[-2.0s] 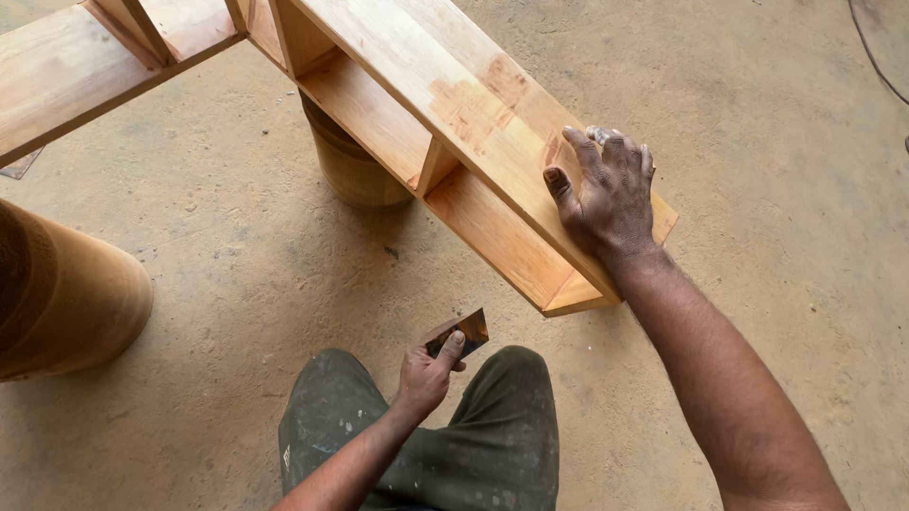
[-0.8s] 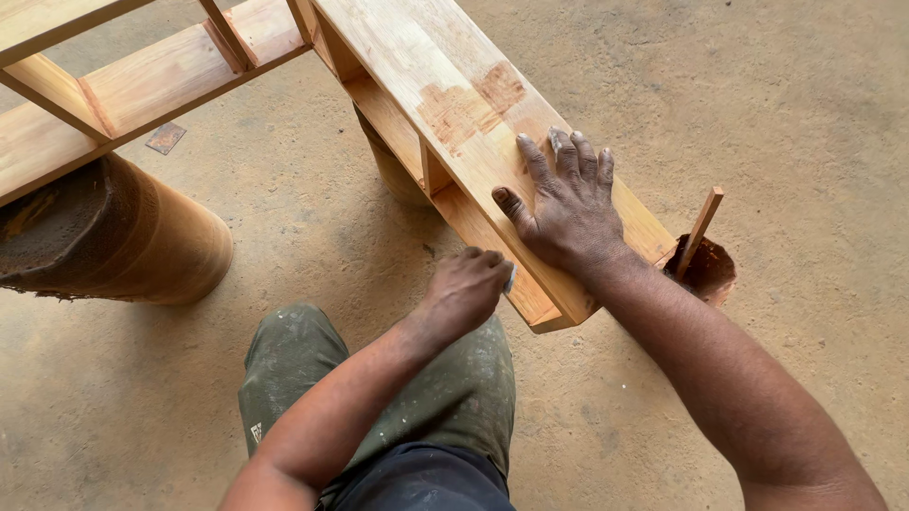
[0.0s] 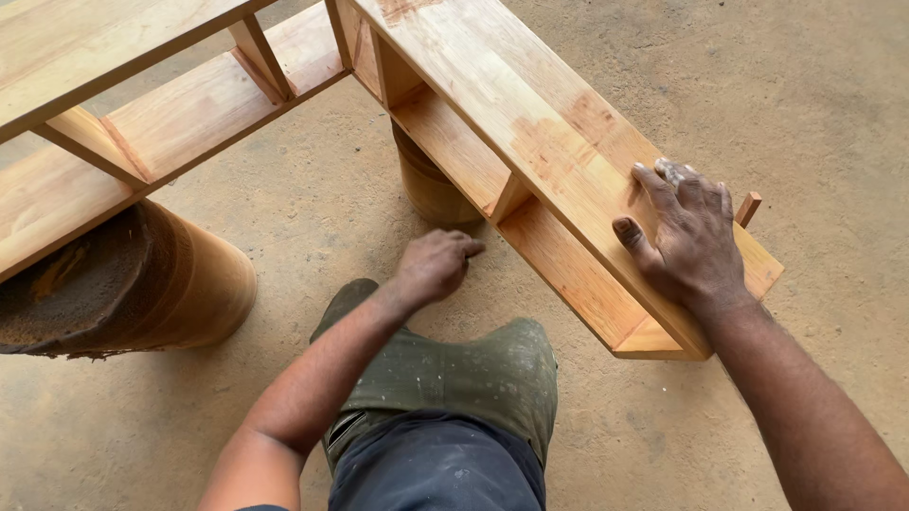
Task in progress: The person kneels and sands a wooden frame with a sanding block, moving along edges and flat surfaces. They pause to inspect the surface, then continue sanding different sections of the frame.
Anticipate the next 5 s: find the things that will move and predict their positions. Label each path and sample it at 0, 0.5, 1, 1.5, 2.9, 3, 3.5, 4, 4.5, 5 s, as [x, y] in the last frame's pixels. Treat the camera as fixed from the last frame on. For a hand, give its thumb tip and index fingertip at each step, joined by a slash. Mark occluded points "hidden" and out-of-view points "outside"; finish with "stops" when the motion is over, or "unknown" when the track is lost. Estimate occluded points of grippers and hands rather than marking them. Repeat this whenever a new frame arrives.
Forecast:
flat blue-black metal putty scraper: [544, 303] [513, 276] [483, 251] [485, 249] [531, 200] [516, 215] [501, 208] [416, 119] [382, 59] [399, 45]
left hand: [462, 256]/[478, 251] [486, 239]/[482, 243] [494, 249]/[496, 231] [495, 249]/[497, 232] [520, 226]/[539, 197] [518, 238]/[535, 208] [505, 220]/[516, 199] [415, 133]/[416, 118] [372, 37]/[379, 49] [381, 8]/[387, 22]
right hand: [614, 226]/[642, 173] [632, 227]/[662, 175] [639, 226]/[666, 175] [638, 226]/[666, 177] [640, 224]/[669, 176] [642, 223]/[669, 174] [643, 223]/[671, 175] [648, 218]/[673, 173] stops

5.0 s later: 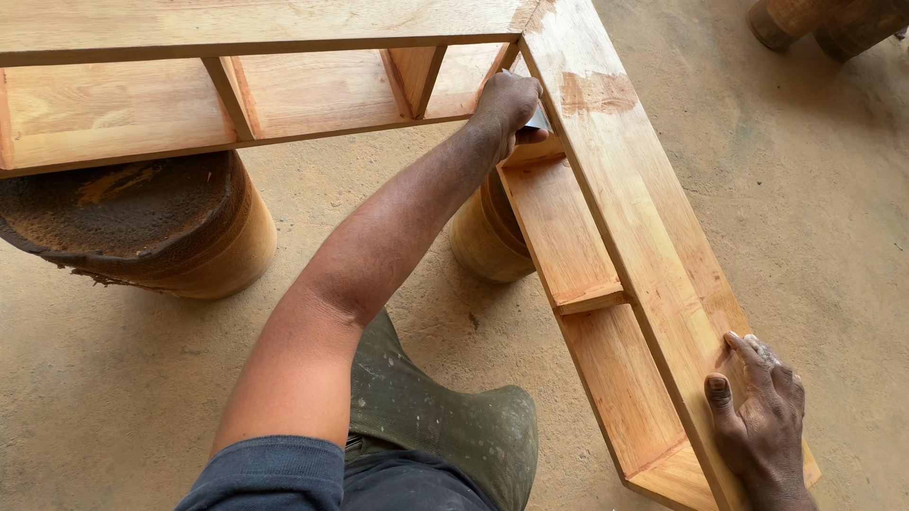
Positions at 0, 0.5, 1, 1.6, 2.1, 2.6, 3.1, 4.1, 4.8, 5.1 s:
flat blue-black metal putty scraper: [533, 116] [532, 117] [511, 138] [503, 222] [505, 342] [496, 392] [497, 401] [664, 124] [602, 141] [599, 145]
left hand: [537, 83]/[530, 91] [535, 90]/[536, 100] [515, 126]/[514, 123] [496, 212]/[499, 226] [497, 356]/[496, 340] [474, 407]/[492, 346] [466, 417]/[482, 373] [444, 260]/[446, 258] [505, 111]/[513, 47] [508, 107]/[513, 54]
right hand: [712, 375]/[735, 339] [713, 371]/[736, 338] [711, 368]/[733, 336] [715, 363]/[733, 330] [540, 368]/[561, 341] [518, 383]/[504, 379] [520, 388]/[504, 386] [693, 116]/[665, 138] [640, 127]/[632, 145] [640, 133]/[630, 152]

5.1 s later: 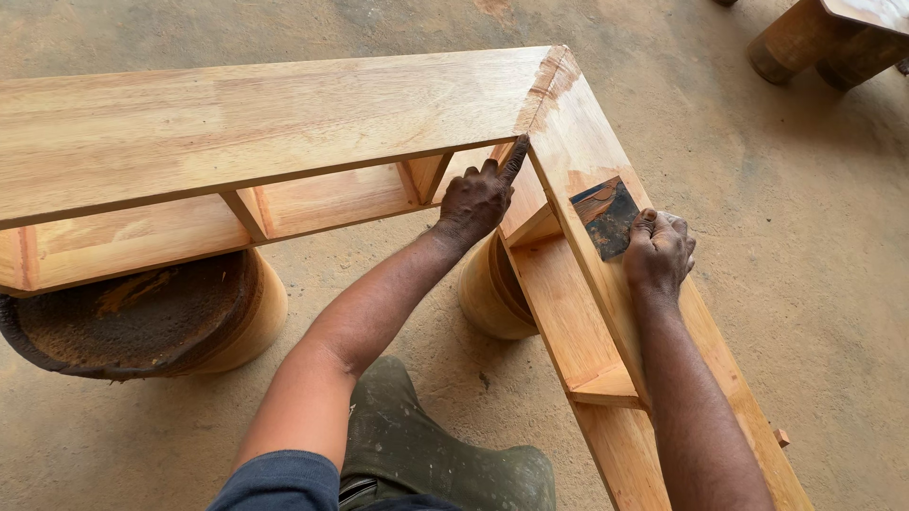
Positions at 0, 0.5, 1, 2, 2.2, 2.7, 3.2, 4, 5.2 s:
left hand: [514, 186]/[518, 139] [510, 191]/[512, 155] [503, 185]/[507, 152] [522, 168]/[525, 127] [489, 203]/[495, 163] [503, 186]/[515, 146] [482, 230]/[471, 208] [454, 235]/[476, 200] [486, 223]/[498, 179]

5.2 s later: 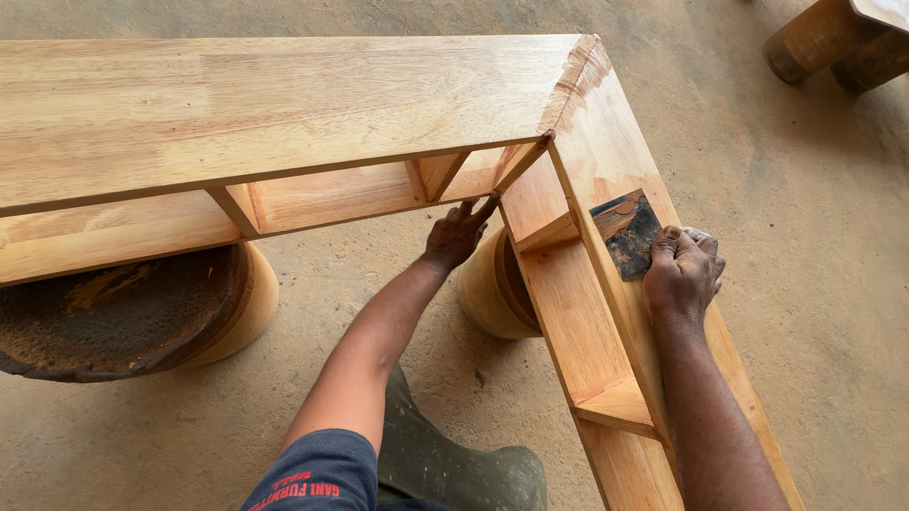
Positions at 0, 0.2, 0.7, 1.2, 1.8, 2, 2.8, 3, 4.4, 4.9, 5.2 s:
left hand: [493, 220]/[510, 176] [501, 220]/[510, 175] [511, 225]/[501, 169] [513, 223]/[500, 162] [504, 233]/[495, 177] [513, 231]/[500, 173] [494, 227]/[503, 196] [492, 228]/[499, 193] [447, 247]/[455, 202] [407, 230]/[433, 198] [415, 226]/[442, 195]

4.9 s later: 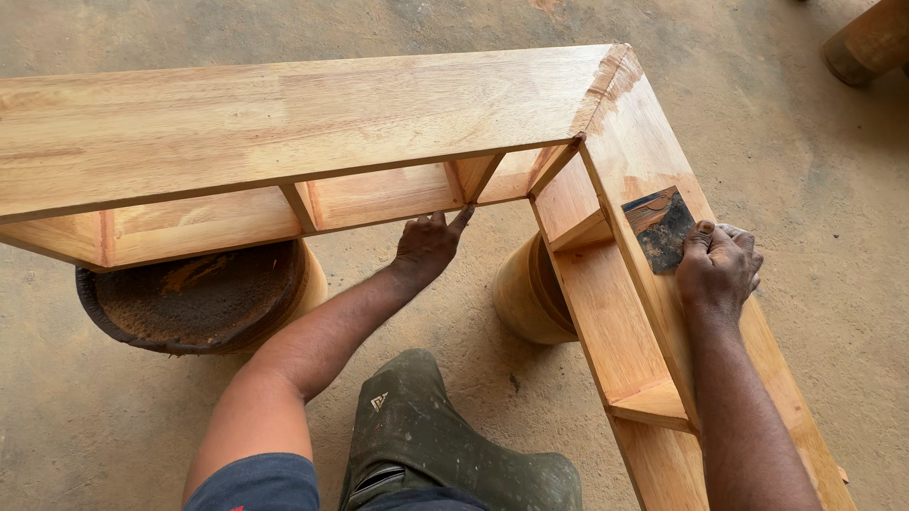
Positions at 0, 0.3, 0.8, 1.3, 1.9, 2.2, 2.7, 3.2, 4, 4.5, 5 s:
flat blue-black metal putty scraper: [660, 229] [659, 228] [670, 228] [661, 225] [498, 361] [451, 319] [572, 97] [663, 142] stops
left hand: [446, 233]/[470, 204] [453, 230]/[479, 200] [462, 254]/[446, 242] [465, 350]/[461, 322] [457, 398]/[461, 329] [430, 368]/[423, 319] [352, 248]/[308, 212] [354, 192]/[282, 168] [356, 193]/[285, 174] [371, 246]/[314, 223] [370, 226]/[293, 217]
right hand: [700, 223]/[690, 236] [700, 223]/[689, 239] [715, 222]/[698, 244] [702, 220]/[686, 243] [520, 329]/[509, 339] [465, 279]/[452, 298] [625, 72]/[601, 110] [707, 130]/[680, 156] [698, 140]/[672, 166] stops

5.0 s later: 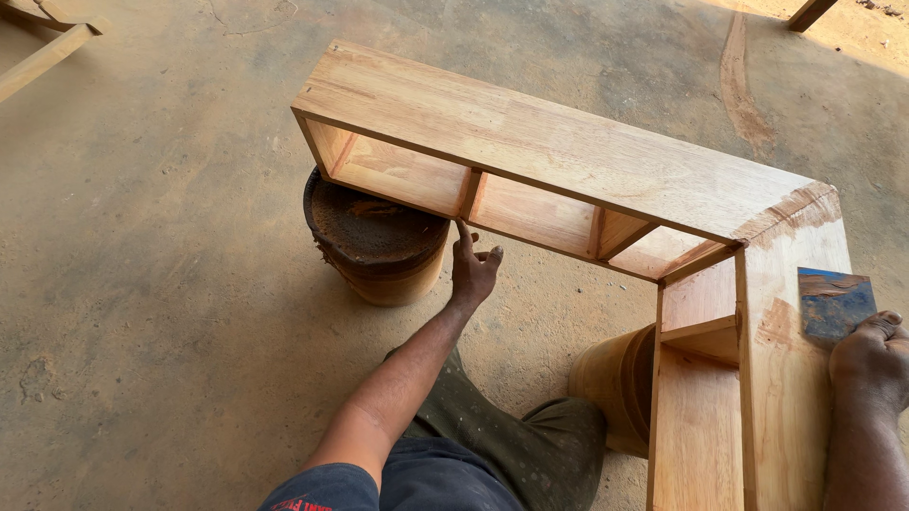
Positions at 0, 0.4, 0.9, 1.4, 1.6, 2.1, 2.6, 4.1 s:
flat blue-black metal putty scraper: [837, 305] [837, 304] [835, 304] [838, 306] [838, 306] [835, 308] [859, 301] [639, 332]
left hand: [506, 240]/[453, 206] [506, 251]/[473, 211] [496, 248]/[457, 207] [498, 253]/[459, 213] [502, 252]/[466, 211] [484, 261]/[465, 222] [504, 311]/[500, 278] [565, 396]/[571, 373]
right hand: [892, 317]/[844, 333] [893, 313]/[844, 330] [895, 315]/[847, 331] [897, 321]/[850, 332] [896, 319]/[854, 331] [894, 322]/[851, 341] outside/[872, 336] [693, 315]/[668, 334]

